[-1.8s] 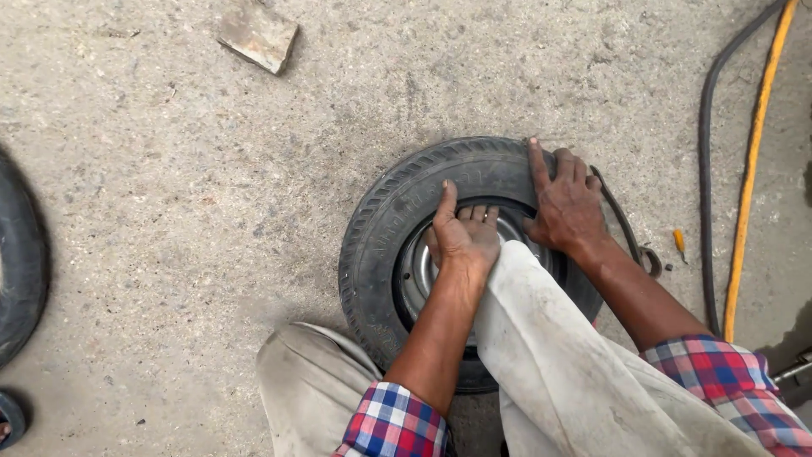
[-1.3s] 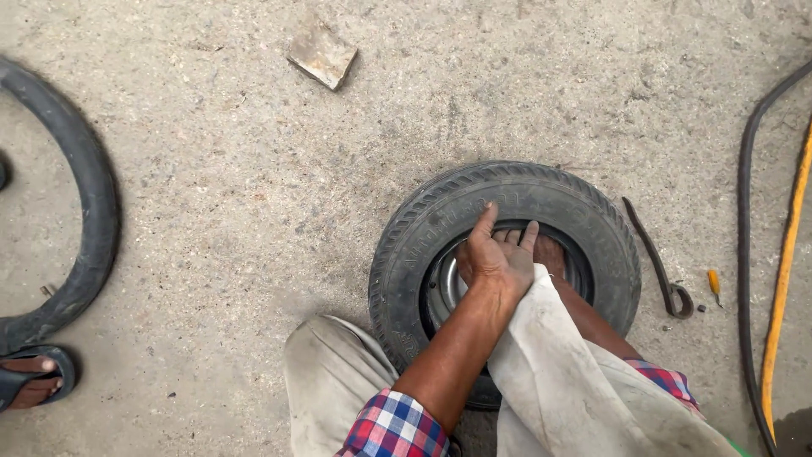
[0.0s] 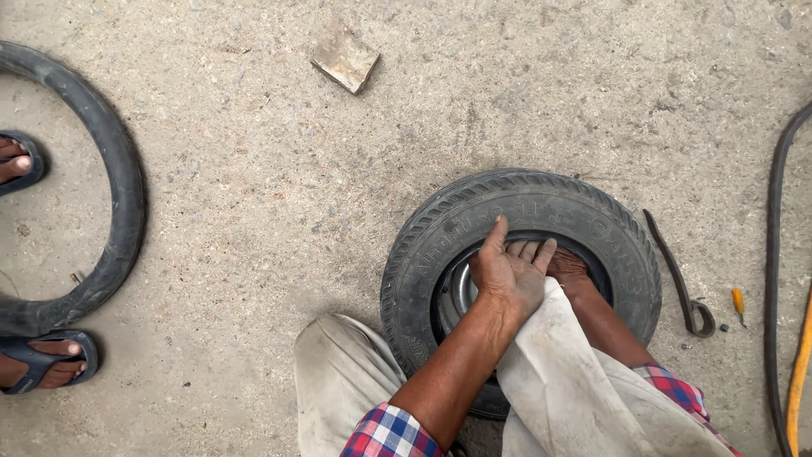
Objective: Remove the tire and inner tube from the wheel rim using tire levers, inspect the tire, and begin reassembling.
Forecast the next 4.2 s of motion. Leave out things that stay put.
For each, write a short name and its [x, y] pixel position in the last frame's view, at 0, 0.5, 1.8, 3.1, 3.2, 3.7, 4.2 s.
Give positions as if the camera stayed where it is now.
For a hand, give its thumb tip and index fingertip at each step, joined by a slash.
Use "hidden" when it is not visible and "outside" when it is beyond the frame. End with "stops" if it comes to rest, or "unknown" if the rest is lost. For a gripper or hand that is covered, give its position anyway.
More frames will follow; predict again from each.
left hand: [502, 218]/[513, 234] [513, 220]/[510, 226] [529, 243]/[525, 248] [528, 244]/[528, 258] [528, 243]/[529, 257] [522, 255]/[513, 258] [544, 225]/[543, 223]
right hand: [531, 247]/[537, 240] [528, 242]/[535, 240] [546, 261]/[554, 252] [546, 258]/[552, 252] [544, 262]/[550, 254] [544, 254]/[551, 258] [559, 237]/[565, 244]

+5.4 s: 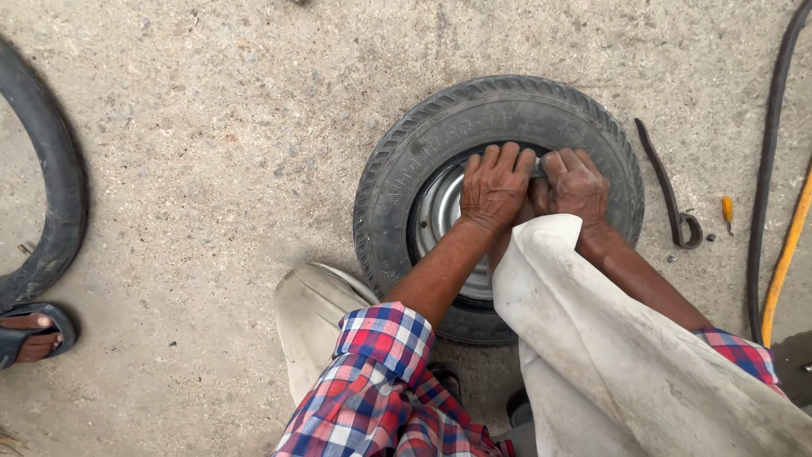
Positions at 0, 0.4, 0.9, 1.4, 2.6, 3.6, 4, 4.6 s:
black rubber tire: [497, 208] [497, 208] [491, 218] [496, 207] [484, 235] [483, 234] [481, 246] [481, 246]
silver wheel rim: [487, 231] [487, 231] [487, 231] [487, 231] [487, 231] [487, 231] [479, 256] [479, 246]
deflated gray inner tube with blue stripe: [537, 168] [535, 171] [531, 185] [537, 177] [491, 194] [491, 194] [485, 222] [485, 252]
left hand: [526, 176]/[529, 162] [522, 162]/[526, 161] [510, 186]/[516, 179] [521, 173]/[525, 170] [426, 253]/[388, 175] [425, 245]/[400, 194] [525, 297]/[514, 246] [527, 280]/[521, 232]
right hand: [544, 182]/[550, 175] [536, 174]/[549, 159] [545, 195]/[544, 179] [546, 177]/[552, 172] [759, 269]/[762, 227] [515, 244]/[560, 193] [512, 229]/[536, 214] [514, 279]/[555, 234]

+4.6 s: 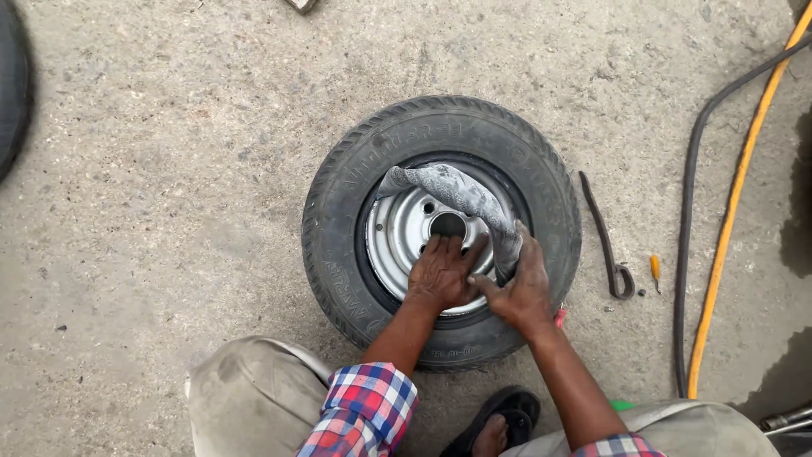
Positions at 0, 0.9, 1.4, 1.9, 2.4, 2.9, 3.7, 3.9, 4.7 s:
black rubber tire: [441, 232] [441, 232] [441, 232] [441, 232] [441, 232] [453, 228] [487, 254] [509, 269] [552, 311]
silver wheel rim: [444, 239] [450, 236] [454, 237] [440, 223] [450, 238] [456, 232] [523, 253] [543, 277] [473, 284]
deflated gray inner tube with blue stripe: [463, 194] [494, 157] [526, 137] [514, 155] [584, 192] [687, 259] [687, 259] [687, 259] [690, 272]
left hand: [484, 277]/[482, 233] [473, 276]/[479, 243] [456, 259]/[466, 243] [455, 248]/[468, 212] [461, 258]/[476, 225] [289, 217]/[297, 230] [435, 283]/[373, 263] [478, 320]/[405, 289] [600, 392]/[544, 283]
right hand: [478, 254]/[517, 211] [463, 260]/[521, 224] [509, 184]/[519, 182] [472, 248]/[516, 234] [531, 241]/[587, 246] [445, 294]/[445, 268] [504, 218]/[488, 212] [537, 197]/[497, 197] [634, 258]/[579, 245]

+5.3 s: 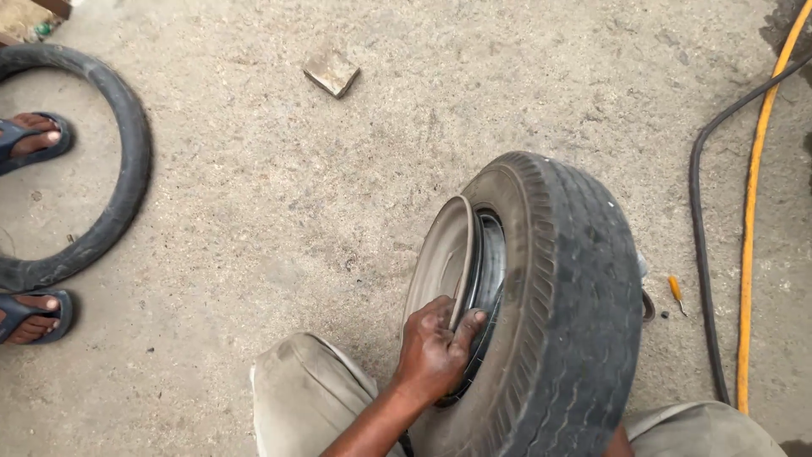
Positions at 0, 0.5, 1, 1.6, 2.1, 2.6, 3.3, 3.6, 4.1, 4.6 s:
black rubber tire: [539, 311] [549, 302] [467, 253] [434, 227] [443, 171] [485, 193] [510, 191] [518, 185] [392, 172] [392, 230]
silver wheel rim: [447, 279] [457, 267] [418, 215] [464, 200] [503, 187] [427, 173] [433, 184] [437, 185] [440, 180] [393, 219]
deflated gray inner tube with blue stripe: [641, 267] [606, 233] [574, 202] [551, 202] [572, 168] [601, 103] [587, 101] [579, 136] [567, 186] [634, 220]
left hand: [480, 308]/[461, 324] [489, 293]/[485, 298] [429, 226]/[432, 239] [408, 231]/[415, 223] [405, 161]/[426, 164] [438, 193]/[439, 185] [429, 192]/[431, 197] [426, 195]/[426, 200] [360, 213]/[378, 200] [304, 338]/[332, 308]
right hand: [551, 198]/[522, 195] [554, 196]/[532, 199] [550, 249]/[524, 246] [481, 317]/[467, 294] [488, 248]/[482, 228] [541, 157]/[541, 179] [540, 195]/[537, 185] [551, 193]/[537, 188] [658, 175]/[662, 191] [679, 169]/[686, 196]

